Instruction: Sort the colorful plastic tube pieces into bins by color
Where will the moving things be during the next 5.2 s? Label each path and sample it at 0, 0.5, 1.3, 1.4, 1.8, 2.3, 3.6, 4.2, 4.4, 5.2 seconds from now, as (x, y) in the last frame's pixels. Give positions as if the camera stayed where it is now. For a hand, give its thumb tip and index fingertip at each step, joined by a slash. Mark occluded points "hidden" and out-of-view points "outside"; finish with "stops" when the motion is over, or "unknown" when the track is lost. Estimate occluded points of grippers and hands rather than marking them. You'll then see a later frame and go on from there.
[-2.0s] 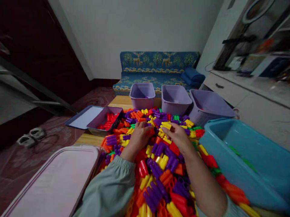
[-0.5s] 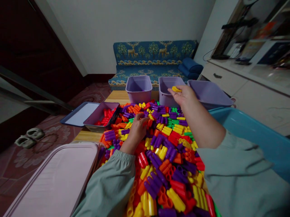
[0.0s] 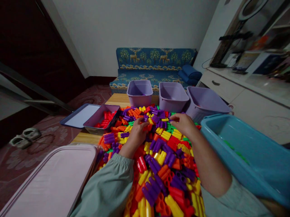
bunch of green tube pieces: hidden hidden hidden hidden (163, 132) (164, 132) (168, 124) (176, 122) (170, 117) hidden
left hand: (145, 131)/(150, 124) (145, 131)/(150, 125) (130, 123)/(131, 124) (130, 125)/(131, 124) (135, 127)/(133, 122) (139, 129)/(136, 124) (150, 128)/(154, 122) (145, 124)/(147, 121) (148, 120)/(147, 117) (147, 120)/(146, 118)
right hand: (171, 122)/(169, 120) (172, 134)/(167, 126) (170, 134)/(168, 135) (170, 134)/(166, 132) (166, 137)/(160, 130) (164, 135)/(159, 132) (165, 125)/(163, 122) (173, 122)/(173, 119) (170, 119)/(168, 112) (171, 129)/(173, 121)

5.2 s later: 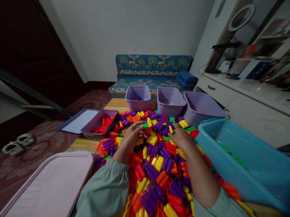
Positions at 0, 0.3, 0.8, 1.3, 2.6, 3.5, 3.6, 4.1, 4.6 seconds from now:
bunch of green tube pieces: hidden hidden (172, 134) (170, 138) (158, 132) (221, 122) (221, 123) (211, 124) (214, 130)
left hand: (145, 125)/(144, 122) (146, 126)/(144, 123) (147, 126)/(145, 123) (147, 127)/(145, 123) (155, 134)/(153, 127) (153, 136)/(151, 133) (156, 140)/(153, 134) (155, 143)/(154, 136) (149, 131)/(149, 124)
right hand: (169, 133)/(171, 125) (168, 128)/(165, 119) (167, 135)/(173, 127) (175, 140)/(171, 130) (154, 135)/(155, 132) (224, 121)/(223, 120) (230, 125)/(227, 120) (221, 122)/(212, 111) (210, 117)/(204, 109)

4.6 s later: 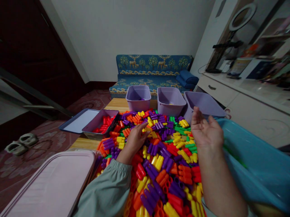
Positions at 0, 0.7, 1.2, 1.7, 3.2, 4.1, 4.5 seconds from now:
bunch of green tube pieces: (214, 129) (219, 138) stops
bunch of purple tube pieces: hidden hidden (161, 132) (155, 126) (140, 131) (149, 130) (148, 129)
left hand: (150, 131)/(150, 124) (147, 136)/(150, 129) (145, 132)/(151, 125) (148, 130)/(151, 119) (139, 123)/(144, 123) unknown
right hand: (210, 116)/(204, 109) (164, 139)/(155, 128) (162, 135)/(157, 132) (155, 127)/(155, 125) (156, 126)/(152, 122) (157, 125)/(156, 122) (152, 130)/(152, 128)

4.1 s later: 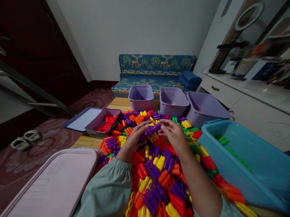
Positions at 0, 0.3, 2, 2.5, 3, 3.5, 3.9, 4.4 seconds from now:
large bunch of yellow tube pieces: hidden hidden (154, 136) (155, 135) (157, 136) (157, 125) (158, 127) (158, 128)
right hand: (160, 125)/(159, 122) (155, 130)/(155, 128) (153, 134)/(154, 131) (152, 139)/(151, 131) (153, 139)/(153, 133) (159, 128)/(160, 127) stops

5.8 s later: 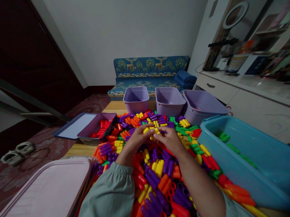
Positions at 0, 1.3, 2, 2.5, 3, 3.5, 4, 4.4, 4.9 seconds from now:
large bunch of yellow tube pieces: (152, 130) (149, 127) (152, 131) (153, 130) (155, 133) (172, 99) (172, 98) hidden hidden
left hand: (156, 130)/(155, 126) (143, 121)/(148, 122) (150, 124)/(153, 118) (156, 130)/(153, 118) (156, 127)/(154, 119) (150, 136)/(149, 125) (150, 136)/(149, 125) (147, 136)/(149, 125) (149, 134)/(146, 132)
right hand: (154, 134)/(153, 132) (157, 131)/(157, 129) (152, 138)/(151, 128) (154, 139)/(149, 127) (152, 139)/(149, 131) (169, 96)/(168, 96) (169, 91)/(169, 89) (164, 112)/(164, 110) (166, 148)/(166, 140)

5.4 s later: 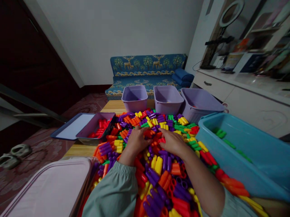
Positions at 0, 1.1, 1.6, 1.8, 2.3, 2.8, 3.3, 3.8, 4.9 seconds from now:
bunch of orange tube pieces: (155, 138) (153, 136) (155, 136) (154, 138) (152, 127) (154, 137) (157, 125) (159, 121) (157, 135)
left hand: (151, 140)/(150, 129) (152, 141)/(154, 132) (154, 141)/(156, 132) (154, 142)/(156, 131) (155, 128)/(154, 121) (140, 151)/(142, 138) (152, 138)/(152, 121) (149, 128)/(149, 118) (150, 131)/(149, 125)
right hand: (161, 142)/(158, 130) (158, 146)/(156, 137) (158, 145)/(156, 137) (158, 146)/(155, 136) (156, 137)/(156, 125) (156, 148)/(156, 135) (154, 139)/(154, 119) (161, 133)/(156, 118) (159, 138)/(157, 134)

